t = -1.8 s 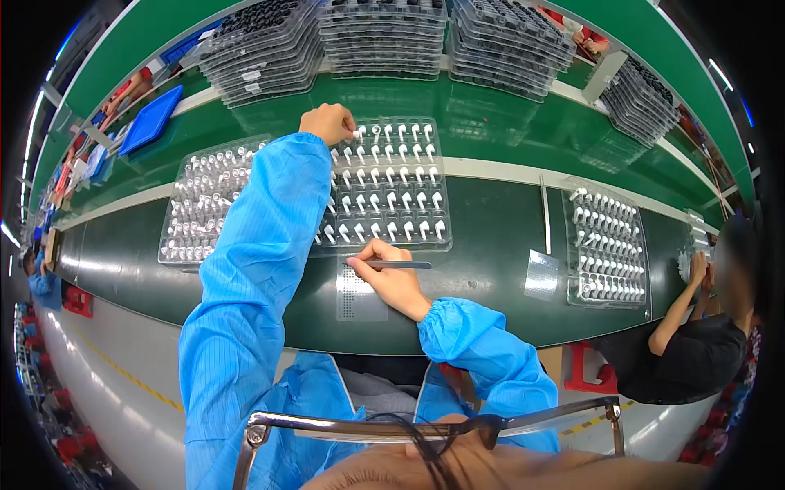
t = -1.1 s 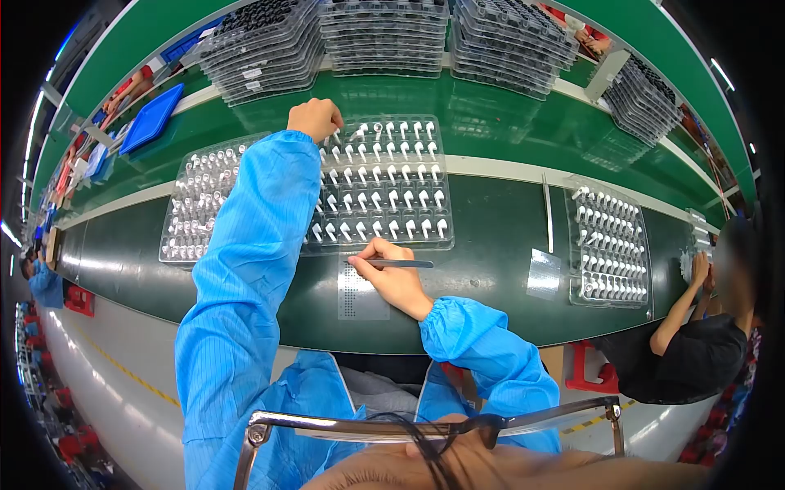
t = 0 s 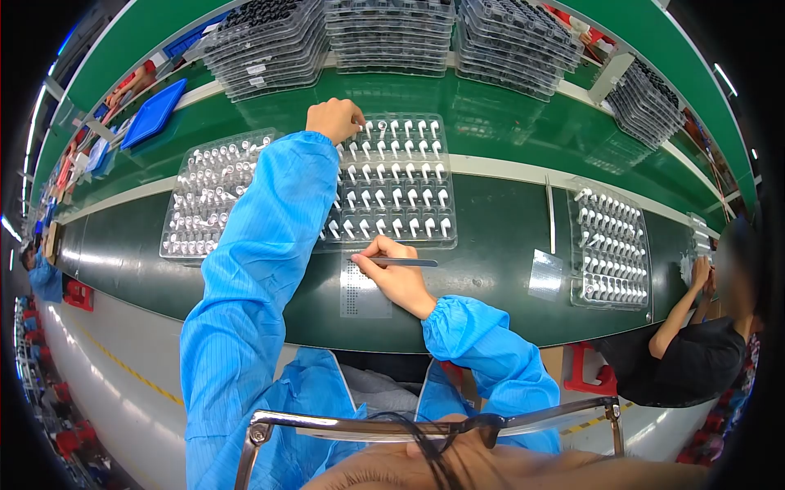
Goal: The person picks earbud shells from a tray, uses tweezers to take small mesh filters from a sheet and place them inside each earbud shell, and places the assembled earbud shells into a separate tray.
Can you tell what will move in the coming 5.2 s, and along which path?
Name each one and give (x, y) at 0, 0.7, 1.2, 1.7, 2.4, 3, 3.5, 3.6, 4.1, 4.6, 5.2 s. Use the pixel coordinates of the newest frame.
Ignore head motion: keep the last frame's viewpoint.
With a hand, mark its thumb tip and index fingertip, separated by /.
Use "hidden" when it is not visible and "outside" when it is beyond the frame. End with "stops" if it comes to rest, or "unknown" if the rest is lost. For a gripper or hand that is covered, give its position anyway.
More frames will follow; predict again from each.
metal tweezers: (400, 262) (400, 261) (405, 260) (406, 261) (405, 260) (408, 262) (407, 261) (406, 262) (418, 259) (423, 241) (409, 255)
white earbud shell: (381, 126) (381, 126) (381, 126) (381, 126) (381, 126) hidden hidden hidden (346, 182) (361, 239) (369, 253)
white earbud shell: (369, 126) (375, 110) (381, 97) (323, 176) hidden hidden hidden hidden (363, 127) stops
left hand: (354, 128)/(360, 123) (380, 122)/(383, 115) (388, 104)/(386, 92) (323, 180)/(328, 171) (325, 171)/(338, 152) (354, 134)/(379, 126) (342, 134)/(370, 124) (342, 134)/(370, 123) (334, 185)/(331, 165) (344, 236)/(342, 220) (353, 248)/(353, 232)
right hand: (356, 257)/(365, 260) (356, 257)/(365, 261) (358, 255)/(363, 259) (360, 256)/(365, 258) (362, 256)/(367, 255) (361, 257)/(366, 259) (360, 257)/(365, 258) (360, 257)/(366, 258) (369, 250)/(372, 252) (389, 228)/(393, 233) (374, 247)/(379, 247)

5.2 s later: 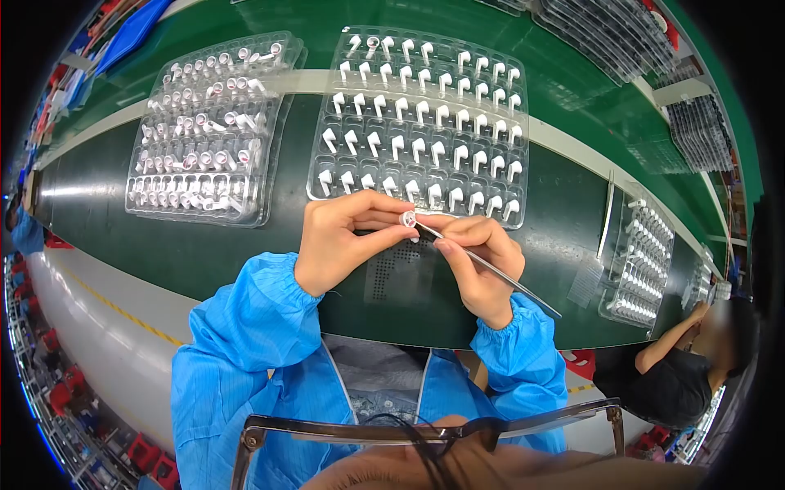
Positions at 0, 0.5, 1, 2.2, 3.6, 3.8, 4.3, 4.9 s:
metal tweezers: (491, 267) (490, 268) (489, 270) (488, 276) (490, 276) (486, 277) (469, 259) (458, 257)
white earbud shell: (408, 220) (409, 223) hidden hidden (410, 227) (409, 226) (390, 208) (377, 221)
right hand: (441, 241)/(449, 243) (437, 242)/(445, 244) (433, 244)/(444, 244) (435, 243)/(446, 246) (438, 241)/(446, 246) (436, 242)/(444, 244) (412, 243)/(421, 245) (402, 237)/(411, 240)

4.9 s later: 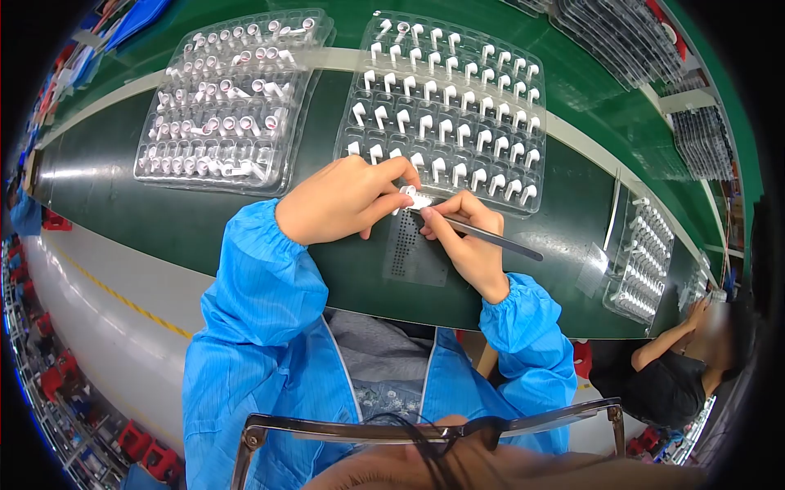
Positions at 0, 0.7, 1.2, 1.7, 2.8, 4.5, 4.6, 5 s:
metal tweezers: (481, 234) (482, 229) (484, 229) (492, 233) (498, 246) hidden hidden (496, 250)
left hand: (402, 199)/(410, 186) (400, 201)/(405, 188) (400, 201)/(403, 188) (401, 196)/(407, 181) (425, 195)/(430, 200) unknown
right hand: (428, 212)/(436, 216) (427, 210)/(433, 216) (427, 211)/(433, 217) (439, 209)/(444, 214) (457, 228)/(469, 220) unknown

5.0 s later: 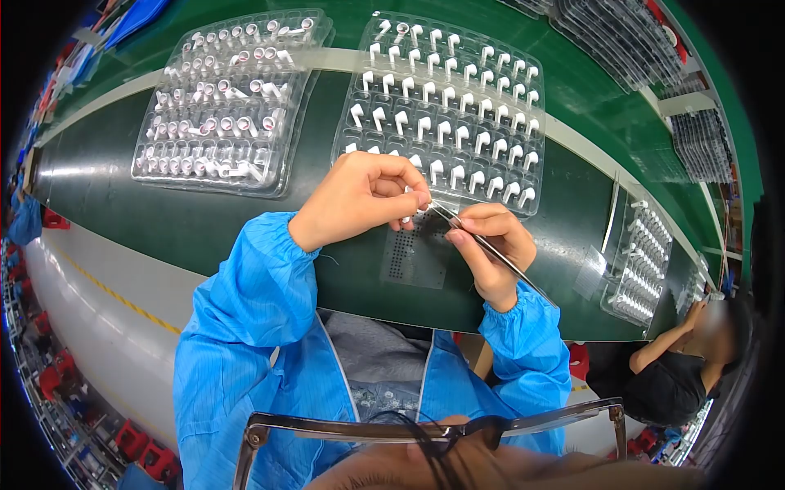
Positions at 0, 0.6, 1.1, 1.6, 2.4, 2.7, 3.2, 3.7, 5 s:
white earbud shell: (407, 206) (408, 204) (409, 196) (406, 186) (404, 189) (404, 190) (405, 192) hidden (404, 191)

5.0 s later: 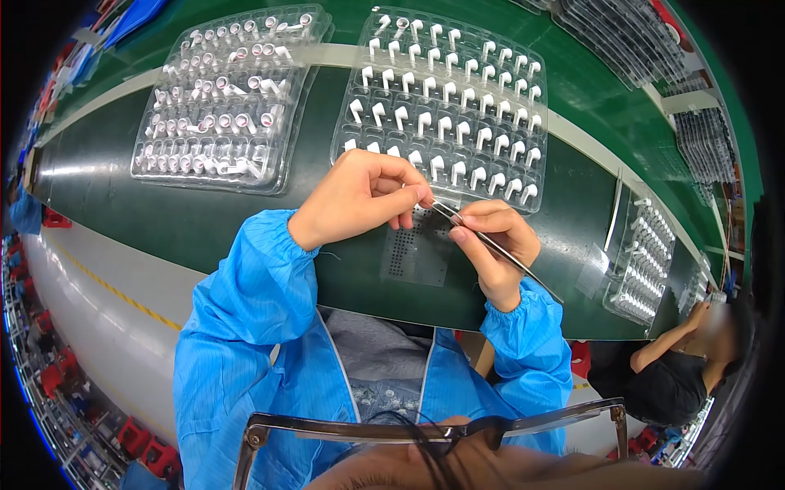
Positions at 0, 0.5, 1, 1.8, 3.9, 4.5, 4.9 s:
metal tweezers: (499, 249) hidden hidden (483, 225) stops
white earbud shell: (404, 187) (404, 189) (404, 191) (379, 194) (412, 173) (424, 117) (473, 26)
left hand: (421, 194)/(425, 202) (421, 195)/(425, 205) (417, 201)/(422, 204) (393, 200)/(392, 189) (410, 184)/(416, 164) (424, 122)/(420, 103) (477, 27)/(476, 18)

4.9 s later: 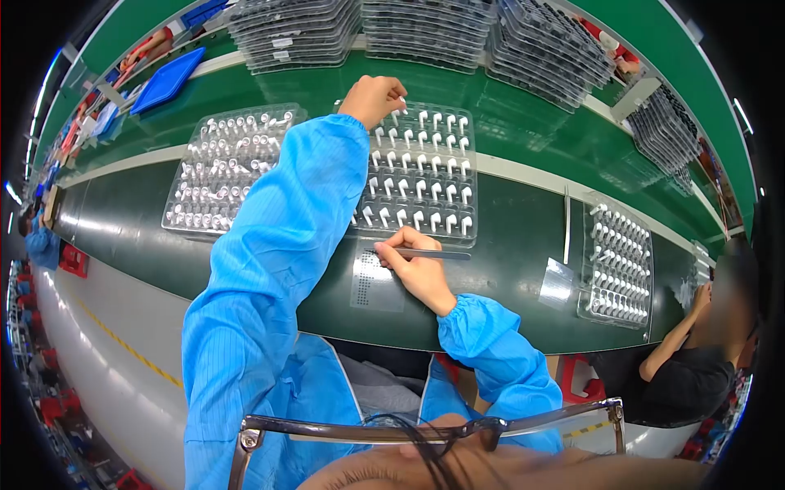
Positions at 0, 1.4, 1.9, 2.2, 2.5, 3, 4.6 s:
white earbud shell: hidden hidden hidden (406, 98) (391, 144) (368, 220) (371, 222)
left hand: (402, 103)/(402, 96) (406, 112)/(406, 102) (393, 113)/(398, 104) (409, 102)/(415, 84) (384, 150)/(391, 117) (363, 227)/(366, 210) (367, 231)/(373, 218)
right hand: (379, 246)/(385, 250) (378, 247)/(386, 251) (378, 247)/(386, 251) (378, 247)/(386, 251) (378, 245)/(385, 249) (400, 229)/(403, 232) (406, 236)/(414, 237)

